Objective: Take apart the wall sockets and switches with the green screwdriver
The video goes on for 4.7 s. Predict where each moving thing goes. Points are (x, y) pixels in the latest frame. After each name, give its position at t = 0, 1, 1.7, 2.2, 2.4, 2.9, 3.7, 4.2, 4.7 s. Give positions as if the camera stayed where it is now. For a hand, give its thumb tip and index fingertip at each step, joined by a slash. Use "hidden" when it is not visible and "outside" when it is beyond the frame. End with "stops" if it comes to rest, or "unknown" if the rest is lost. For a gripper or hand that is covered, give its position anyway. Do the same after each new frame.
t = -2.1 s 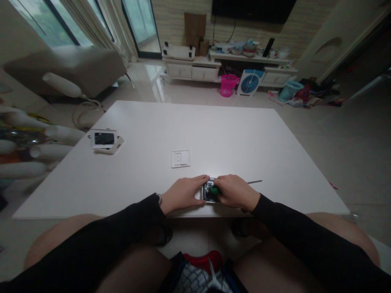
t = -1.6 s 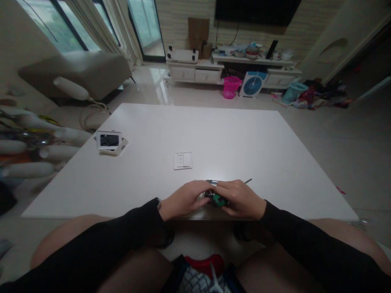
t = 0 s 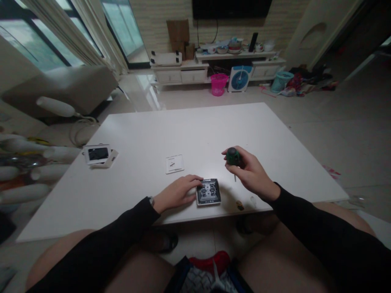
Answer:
green-handled screwdriver: (233, 159) (228, 161) (223, 164) (222, 165) (221, 166) (221, 169) (222, 174) (220, 173) (220, 179)
wall socket with exposed black mechanism: (208, 192) (195, 184) (206, 193) stops
left hand: (196, 196)/(203, 188) (200, 196)/(198, 173) (203, 209)/(208, 183) stops
right hand: (227, 165)/(223, 157) (221, 165)/(228, 146) (218, 172)/(222, 150) (217, 174)/(220, 153) (216, 175)/(219, 154) (216, 178)/(219, 159) (219, 179)/(219, 167) (217, 177)/(215, 162) (216, 187)/(211, 171)

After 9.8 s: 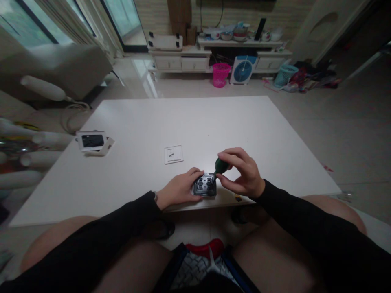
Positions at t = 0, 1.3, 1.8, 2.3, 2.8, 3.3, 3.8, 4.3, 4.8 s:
green-handled screwdriver: (221, 167) (223, 163) (219, 161) (225, 161) (228, 162) (227, 159) (224, 158) (223, 158) (224, 161)
right hand: (220, 173)/(217, 156) (218, 165)/(222, 149) (218, 163)/(220, 147) (217, 166)/(226, 147) (217, 165)/(229, 142) (220, 161)/(230, 141) (221, 160)/(230, 144) (224, 159)/(223, 144) (225, 161)/(225, 147)

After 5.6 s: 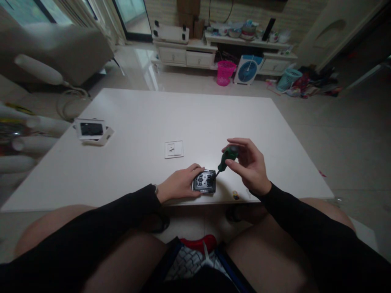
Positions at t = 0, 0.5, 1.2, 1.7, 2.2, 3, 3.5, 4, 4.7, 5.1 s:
green-handled screwdriver: (228, 159) (227, 159) (227, 160) (224, 159) (230, 162) (237, 155) (217, 178) (211, 181) stops
right hand: (224, 161)/(228, 144) (226, 161)/(228, 145) (220, 166)/(226, 139) (223, 165)/(224, 144) (217, 168)/(221, 144) (223, 159)/(226, 152) (215, 181)/(215, 179) (213, 183)/(212, 178) stops

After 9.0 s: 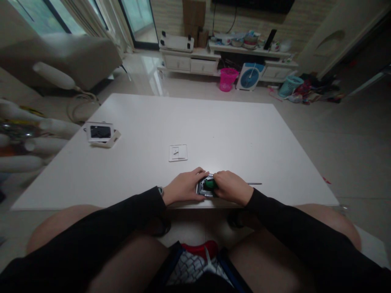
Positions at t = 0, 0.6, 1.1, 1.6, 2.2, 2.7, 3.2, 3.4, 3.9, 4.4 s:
right hand: (218, 186)/(216, 184) (217, 185)/(215, 184) (216, 186)/(212, 183) (216, 188)/(212, 185) (216, 185)/(215, 184) (216, 185)/(213, 183) (214, 187)/(208, 181) (214, 187)/(207, 181) (218, 187)/(213, 182) (219, 185)/(215, 182)

